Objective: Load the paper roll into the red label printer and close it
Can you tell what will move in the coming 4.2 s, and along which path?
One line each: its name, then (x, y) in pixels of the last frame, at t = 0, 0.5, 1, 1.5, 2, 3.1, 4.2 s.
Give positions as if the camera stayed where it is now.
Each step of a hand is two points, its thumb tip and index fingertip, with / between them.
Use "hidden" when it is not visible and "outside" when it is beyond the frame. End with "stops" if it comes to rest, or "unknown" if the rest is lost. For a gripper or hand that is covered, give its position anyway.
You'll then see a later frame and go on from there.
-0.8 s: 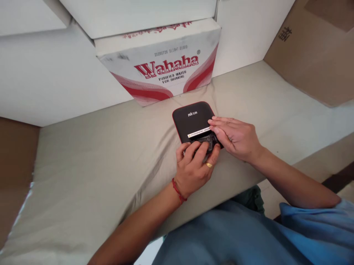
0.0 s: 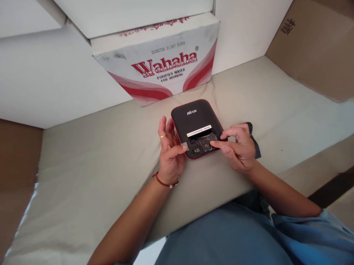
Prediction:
black paper roll: (195, 126) (195, 126) (196, 129) (195, 126) (228, 126) (228, 149) (228, 149)
black paper roll: (247, 129) (247, 129) (247, 129) (247, 129) (247, 129) (222, 130) (192, 124)
left hand: (188, 146)/(166, 117) (179, 139)/(173, 120) (168, 138)/(171, 140) (224, 185)/(219, 190) (212, 173)/(211, 178) (212, 177)/(216, 187) (209, 157)/(215, 152)
right hand: (224, 145)/(211, 144) (223, 142)/(211, 145) (198, 116)/(195, 121) (199, 125)/(196, 125) (229, 123)/(221, 121) (217, 112)/(215, 110) (200, 124)/(195, 122)

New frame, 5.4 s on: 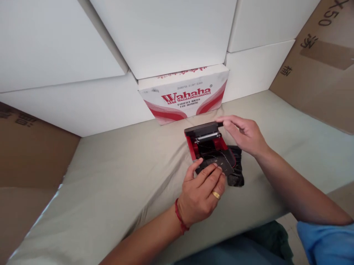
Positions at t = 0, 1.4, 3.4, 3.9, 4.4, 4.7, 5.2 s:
black paper roll: (236, 156) (236, 156) (236, 156) (236, 152) (253, 154) (210, 145) (205, 145)
black paper roll: (206, 149) hidden (253, 136) (254, 141) stops
left hand: (219, 181)/(226, 179) (196, 161)/(189, 140) (192, 151)/(188, 143) stops
right hand: (221, 123)/(213, 122) (224, 175)/(215, 167) (253, 137)/(251, 136) (236, 150)/(229, 144) (238, 156)/(230, 150) (213, 145)/(204, 142) (207, 145)/(200, 141)

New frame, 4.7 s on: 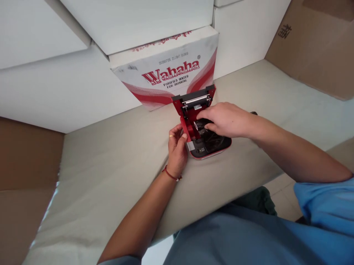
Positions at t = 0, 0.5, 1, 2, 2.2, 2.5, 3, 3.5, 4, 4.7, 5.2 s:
black paper roll: (202, 125) (199, 126) (201, 127) (201, 127) (201, 127) (201, 127) (201, 127) (201, 127) (199, 129) (231, 141) (230, 154)
left hand: (185, 133)/(183, 127) (185, 133)/(183, 127) (213, 159)/(218, 150) (210, 156)/(219, 150) (210, 158)/(219, 150) (192, 153)/(182, 137) (192, 145)/(171, 117) (192, 147)/(177, 117) (192, 144)/(181, 118) (182, 130)/(176, 148) (181, 138)/(181, 137)
right hand: (207, 125)/(197, 123) (201, 126)/(193, 122) (222, 143)/(213, 145) (221, 128)/(210, 130) (221, 129)/(209, 129) (220, 145)/(209, 142) (222, 152)/(211, 150) (215, 121)/(214, 132) (200, 125)/(199, 127) (227, 145)/(222, 136) (251, 120)/(244, 114)

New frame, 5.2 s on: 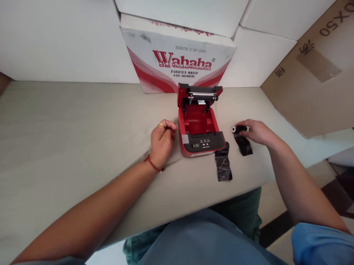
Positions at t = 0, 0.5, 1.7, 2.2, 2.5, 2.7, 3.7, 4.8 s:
black paper roll: (240, 130) (218, 122) (199, 123) (199, 123) (199, 123) (199, 123) (199, 123) hidden
left hand: (173, 130)/(174, 129) (182, 142)/(186, 138) (209, 160)/(218, 153) (211, 163)/(219, 158) (209, 165)/(218, 158) unknown
right hand: (240, 133)/(235, 127) (225, 131)/(213, 124) (217, 86)/(210, 83) (222, 118)/(208, 117) (218, 130)/(205, 128) (219, 134)/(205, 127) (217, 146)/(208, 142) unknown

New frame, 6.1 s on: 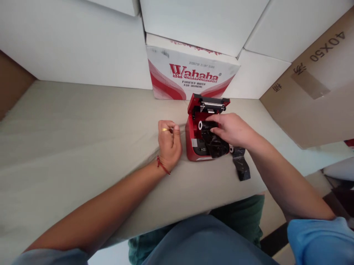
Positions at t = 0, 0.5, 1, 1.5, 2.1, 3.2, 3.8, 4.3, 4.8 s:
black paper roll: (207, 126) (204, 132) (204, 131) hidden hidden (204, 128) (252, 121) (225, 145) (225, 145)
black paper roll: (237, 150) (237, 150) (237, 150) (237, 150) (237, 150) (237, 150) (237, 150) (237, 150) (281, 161)
left hand: (180, 125)/(178, 131) (212, 160)/(223, 155) (213, 163)/(224, 158) (214, 164)/(221, 159) (192, 138)/(187, 119) (182, 136)/(180, 139) (187, 123)/(175, 140) (184, 121)/(179, 134) (181, 128)/(180, 131)
right hand: (212, 128)/(203, 120) (207, 128)/(201, 124) (229, 95)/(218, 98) (226, 134)/(214, 133) (224, 142)/(211, 140) (207, 130)/(201, 128) (250, 131)/(243, 124) (243, 145)/(235, 138) (260, 156)/(256, 146)

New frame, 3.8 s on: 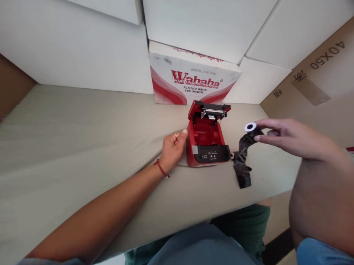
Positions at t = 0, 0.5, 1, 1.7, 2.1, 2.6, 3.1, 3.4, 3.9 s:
black paper roll: (254, 130) (223, 150) stops
black paper roll: (238, 157) (238, 157) (283, 171) (204, 133) (207, 139) stops
left hand: (188, 129)/(175, 146) (185, 128)/(180, 140) (181, 134)/(181, 137) (212, 169)/(222, 163) (217, 174)/(226, 168) (216, 175)/(225, 171) (213, 172)/(226, 166) (194, 147)/(186, 124) (195, 148)/(186, 120)
right hand: (251, 139)/(244, 131) (244, 151)/(236, 144) (261, 165)/(257, 154) (208, 136)/(199, 128) (232, 101)/(229, 93) (227, 137)/(216, 131) (223, 143)/(212, 141) (221, 159)/(211, 155) (224, 167)/(215, 160)

